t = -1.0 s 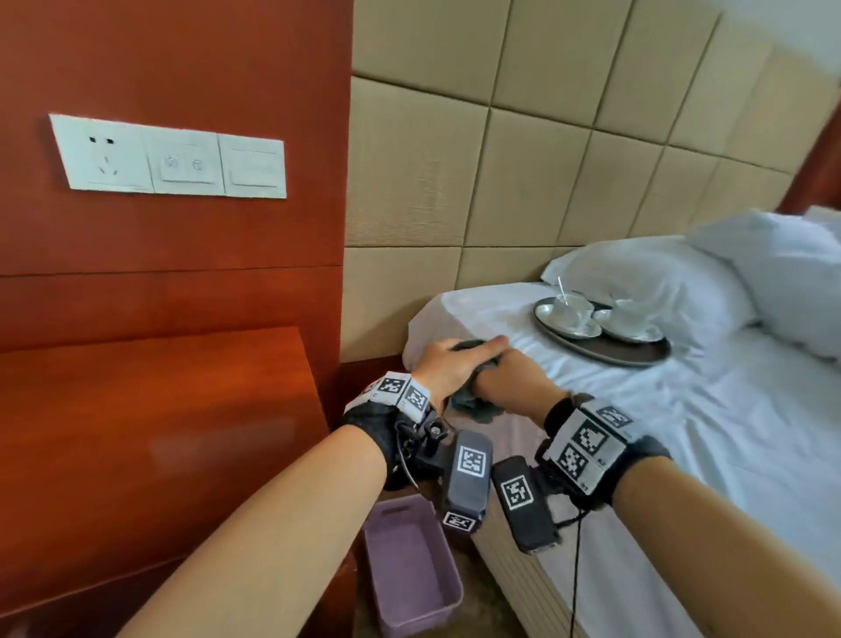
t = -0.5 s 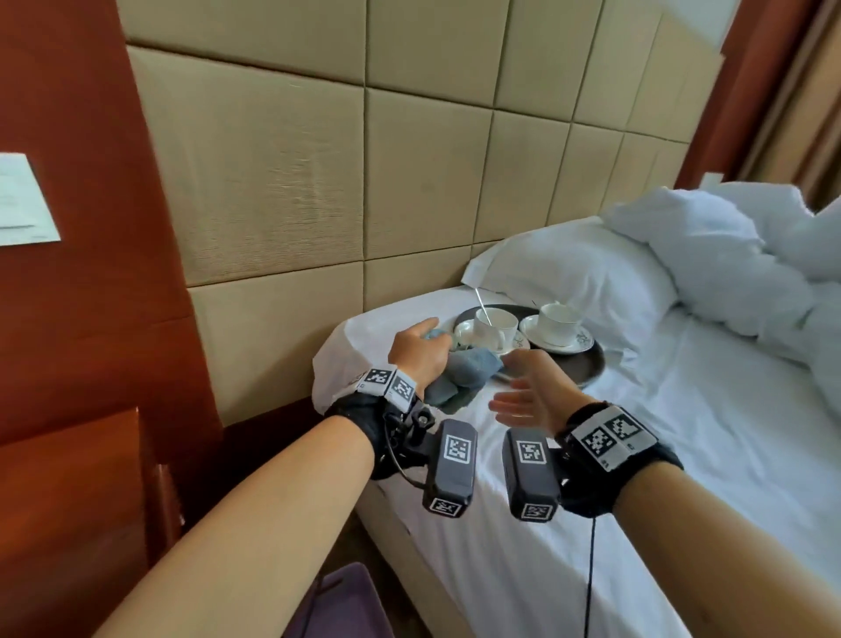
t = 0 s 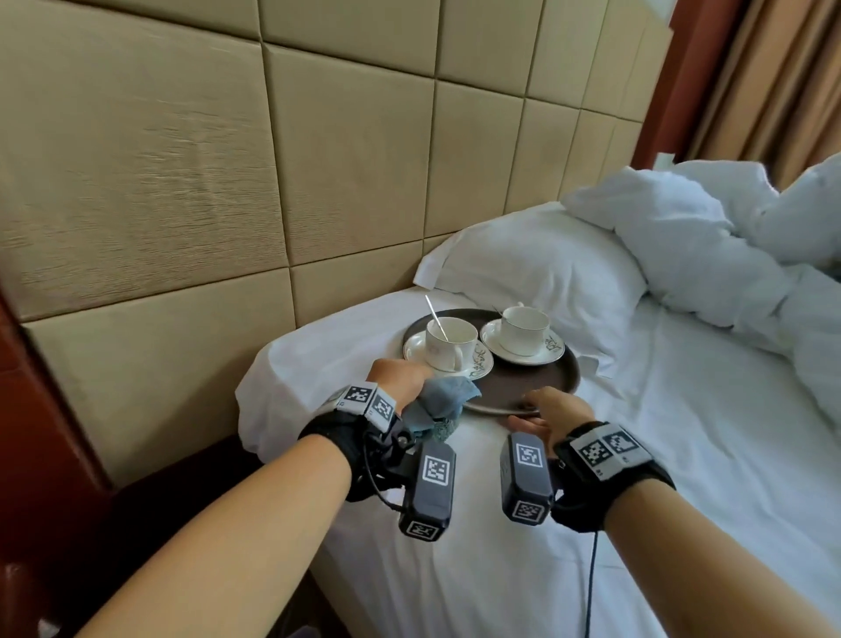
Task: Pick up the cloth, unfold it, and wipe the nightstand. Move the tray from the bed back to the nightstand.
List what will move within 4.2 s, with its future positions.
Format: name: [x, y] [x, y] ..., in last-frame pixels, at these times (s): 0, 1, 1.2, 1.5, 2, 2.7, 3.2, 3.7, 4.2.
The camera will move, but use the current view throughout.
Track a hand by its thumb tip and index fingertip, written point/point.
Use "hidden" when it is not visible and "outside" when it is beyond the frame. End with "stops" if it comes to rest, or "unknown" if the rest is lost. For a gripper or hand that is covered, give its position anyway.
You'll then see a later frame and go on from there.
blue-gray cloth: [440, 405] [382, 442] [263, 484] outside hidden hidden hidden hidden hidden
round dark tray with cups and saucers: [491, 364] [422, 336] [333, 343] [49, 399] outside outside outside outside outside
left hand: [436, 372]/[423, 376] [392, 379]/[377, 408] [265, 417]/[269, 436] outside unknown
right hand: [522, 397]/[524, 394] [473, 395]/[465, 392] [386, 415]/[374, 415] [51, 502]/[51, 462] unknown

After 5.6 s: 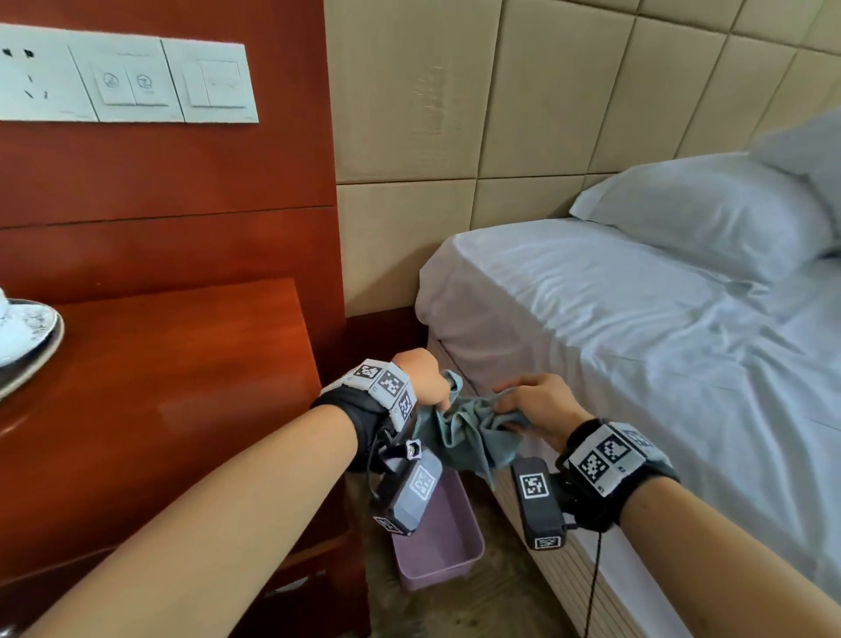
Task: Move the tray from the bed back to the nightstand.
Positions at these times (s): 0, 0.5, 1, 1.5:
blue-gray cloth: [470, 431] [466, 429] [456, 429] [441, 492]
left hand: [450, 404]/[430, 400] [434, 368]/[420, 362] [443, 402]/[454, 399] [415, 402]/[415, 402]
right hand: [497, 411]/[494, 398] [489, 403]/[497, 406] [453, 385]/[452, 394] [460, 432]/[455, 431]

